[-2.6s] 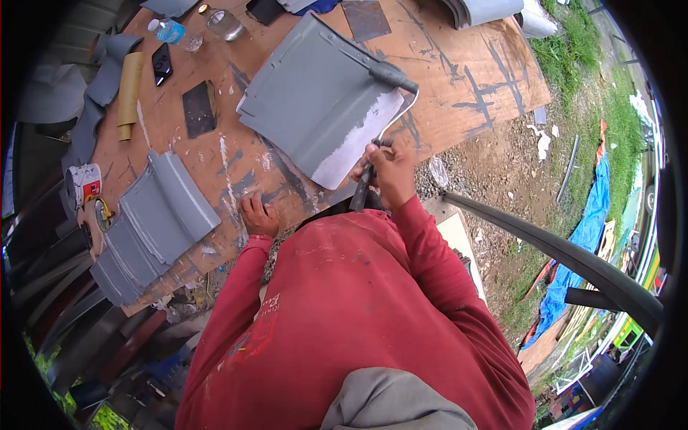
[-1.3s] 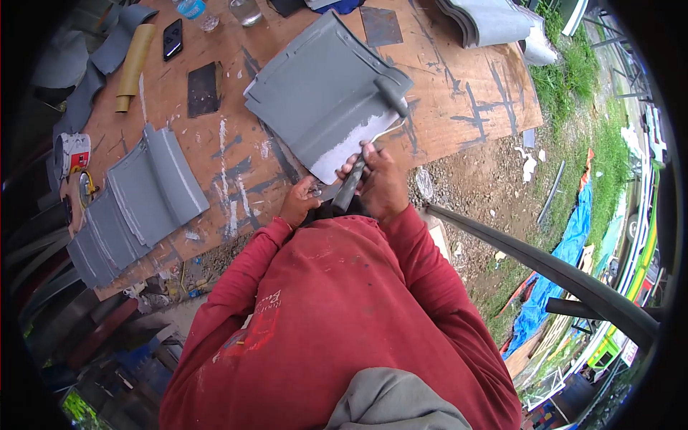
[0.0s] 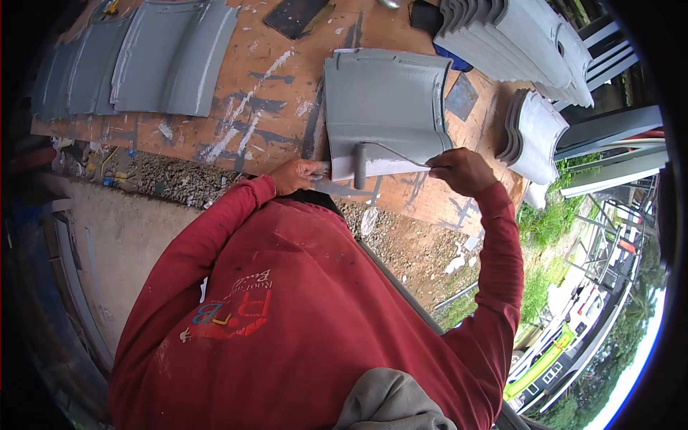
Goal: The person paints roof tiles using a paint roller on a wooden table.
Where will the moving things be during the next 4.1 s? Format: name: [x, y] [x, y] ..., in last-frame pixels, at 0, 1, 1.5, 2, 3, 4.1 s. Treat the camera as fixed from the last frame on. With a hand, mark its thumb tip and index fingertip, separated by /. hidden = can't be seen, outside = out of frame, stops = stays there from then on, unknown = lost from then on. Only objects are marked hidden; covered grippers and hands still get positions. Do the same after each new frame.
small paint roller: [398, 155] [387, 152] [395, 150] [458, 160] [419, 157] [439, 200]
left hand: [311, 184]/[325, 167] [311, 179]/[324, 159] [312, 176]/[323, 156] [311, 179]/[324, 159] [308, 190]/[332, 167] [326, 183]/[354, 148]
right hand: [435, 173]/[433, 165] [422, 168]/[418, 162] [429, 168]/[426, 161] [483, 181]/[482, 173] [439, 182]/[437, 180] [417, 222]/[411, 212]

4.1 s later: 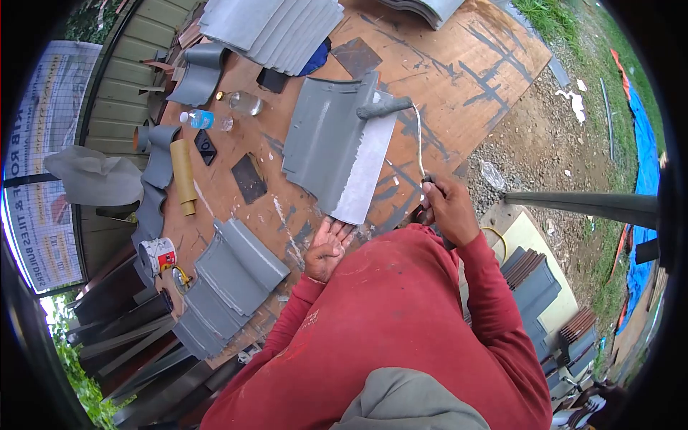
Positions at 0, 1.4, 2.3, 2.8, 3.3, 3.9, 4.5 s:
small paint roller: [419, 145] [417, 136] [408, 131] [416, 148] [418, 161] [401, 215] [397, 219]
right hand: [426, 184]/[421, 180] [427, 165]/[421, 165] [422, 154]/[411, 157] [424, 183]/[417, 179] [427, 186]/[414, 189] [417, 240]/[408, 247] [414, 248]/[404, 252]

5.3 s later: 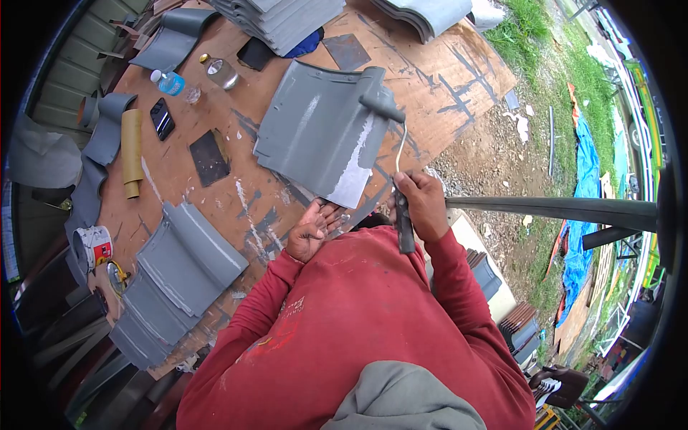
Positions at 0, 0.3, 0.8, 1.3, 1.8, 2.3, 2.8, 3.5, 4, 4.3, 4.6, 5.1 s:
small paint roller: [400, 153] [388, 174] [383, 184] [378, 202] [395, 122] [328, 156] [329, 157] [348, 142] [324, 154] [313, 155] [339, 124] [364, 114]
curved grey roof tile: [325, 131] [322, 131] [320, 130] [319, 131] [302, 135] [286, 140] [285, 139] [286, 141] [293, 142] [290, 145] [292, 142] [296, 141]
left hand: [319, 233]/[333, 194] [320, 234]/[337, 196] [326, 232]/[342, 199] [325, 234]/[339, 198] [292, 234]/[304, 196] [268, 223]/[286, 201] [260, 216]/[288, 197] [260, 219]/[291, 196] [271, 221]/[296, 204] stops
right hand: [399, 173]/[393, 186] [391, 199]/[390, 216] [386, 200]/[386, 214] [388, 222]/[385, 233] [435, 162]/[424, 152] [368, 141]/[362, 137] [368, 139]/[356, 133] [388, 125]/[379, 119] [357, 130]/[354, 127] [344, 131]/[345, 126] [369, 103]/[369, 100] [394, 103]/[387, 100]

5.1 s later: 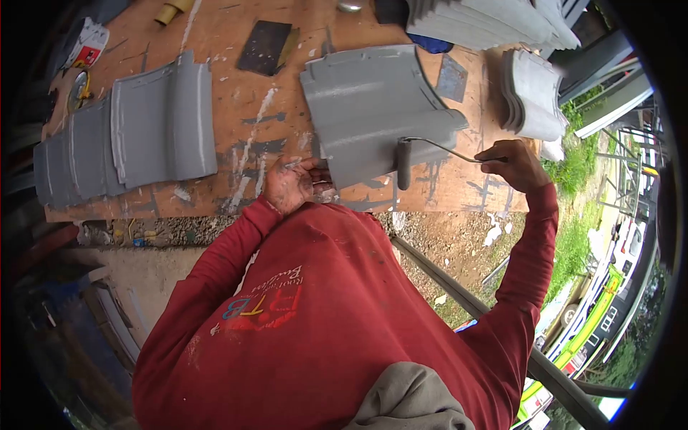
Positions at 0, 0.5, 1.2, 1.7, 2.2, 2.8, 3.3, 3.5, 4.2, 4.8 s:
small paint roller: [447, 149] [454, 153] [379, 151] [449, 134] [445, 169] [452, 198] [447, 215] [452, 223] [448, 225] [433, 236]
curved grey roof tile: [376, 113] [388, 112] [377, 112] [377, 114] [372, 113] [361, 105] [364, 106] [365, 107] [368, 118] [388, 139]
left hand: [288, 155]/[329, 161] [294, 156]/[325, 163] [294, 159]/[317, 171] [288, 139]/[316, 149] [285, 125]/[312, 140] [282, 65]/[298, 83] [288, 80]/[301, 94] [306, 87]/[317, 103] [303, 107]/[316, 123] [304, 136]/[334, 156]
right hand: [478, 166]/[473, 157] [485, 174]/[480, 164] [416, 169]/[414, 162] [466, 174]/[454, 179] [443, 203]/[425, 200] [438, 226]/[427, 218] [434, 238]/[421, 232] [437, 244]/[426, 236] [431, 248]/[424, 238] [423, 259]/[415, 250]

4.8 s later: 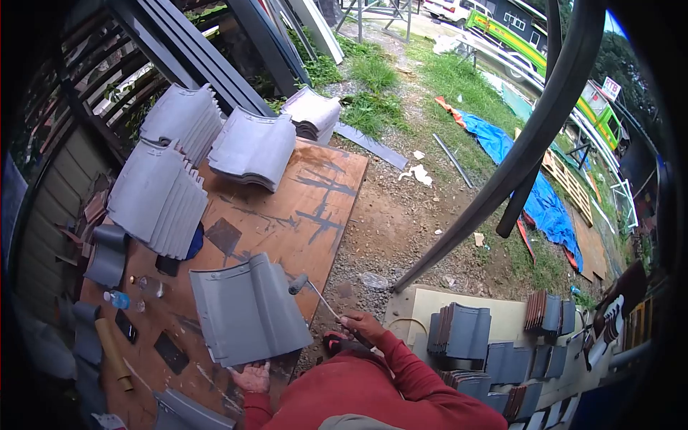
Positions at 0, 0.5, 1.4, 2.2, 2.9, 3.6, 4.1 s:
small paint roller: [326, 303] [321, 299] [330, 296] [215, 307] [217, 314] [196, 313] [216, 311]
curved grey roof tile: [249, 310] [247, 310] [223, 310] [213, 305] [208, 306] stops
left hand: [223, 367]/[251, 351] [223, 365]/[253, 351] [201, 352]/[230, 329] [193, 349]/[217, 321] [201, 353]/[211, 331] [197, 350]/[203, 325] [197, 347]/[205, 326]
right hand: [343, 319]/[337, 321] [339, 315]/[333, 320] [346, 314]/[336, 313] [255, 332]/[243, 326] [260, 333]/[249, 326] [244, 336]/[231, 325] [262, 329]/[252, 321]

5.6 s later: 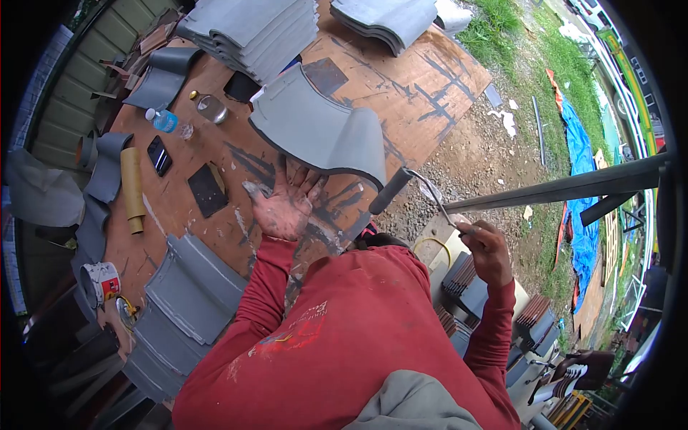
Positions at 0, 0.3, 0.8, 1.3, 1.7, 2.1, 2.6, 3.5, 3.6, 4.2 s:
small paint roller: [432, 195] [423, 207] [420, 230] [431, 207] [432, 188] [391, 163] [311, 151] [347, 164] [365, 160] [374, 77]
curved grey roof tile: [319, 127] [320, 125] [321, 136] [313, 159] [316, 162] [325, 163] stops
left hand: [244, 184]/[284, 152] [242, 179]/[286, 147] [240, 194]/[286, 162] [258, 224]/[286, 207] [263, 224]/[290, 215] [269, 247]/[298, 236] [280, 261]/[266, 255] [285, 261]/[273, 249] [285, 260]/[273, 250] [258, 227]/[269, 220]
right hand: [465, 238]/[460, 225] [431, 251]/[429, 238] [435, 265]/[433, 253] [438, 244]/[434, 236] [440, 222]/[433, 214] [420, 193]/[414, 187] [343, 158]/[342, 158] [377, 172]/[378, 172] [398, 170]/[397, 166] [382, 103]/[380, 104]

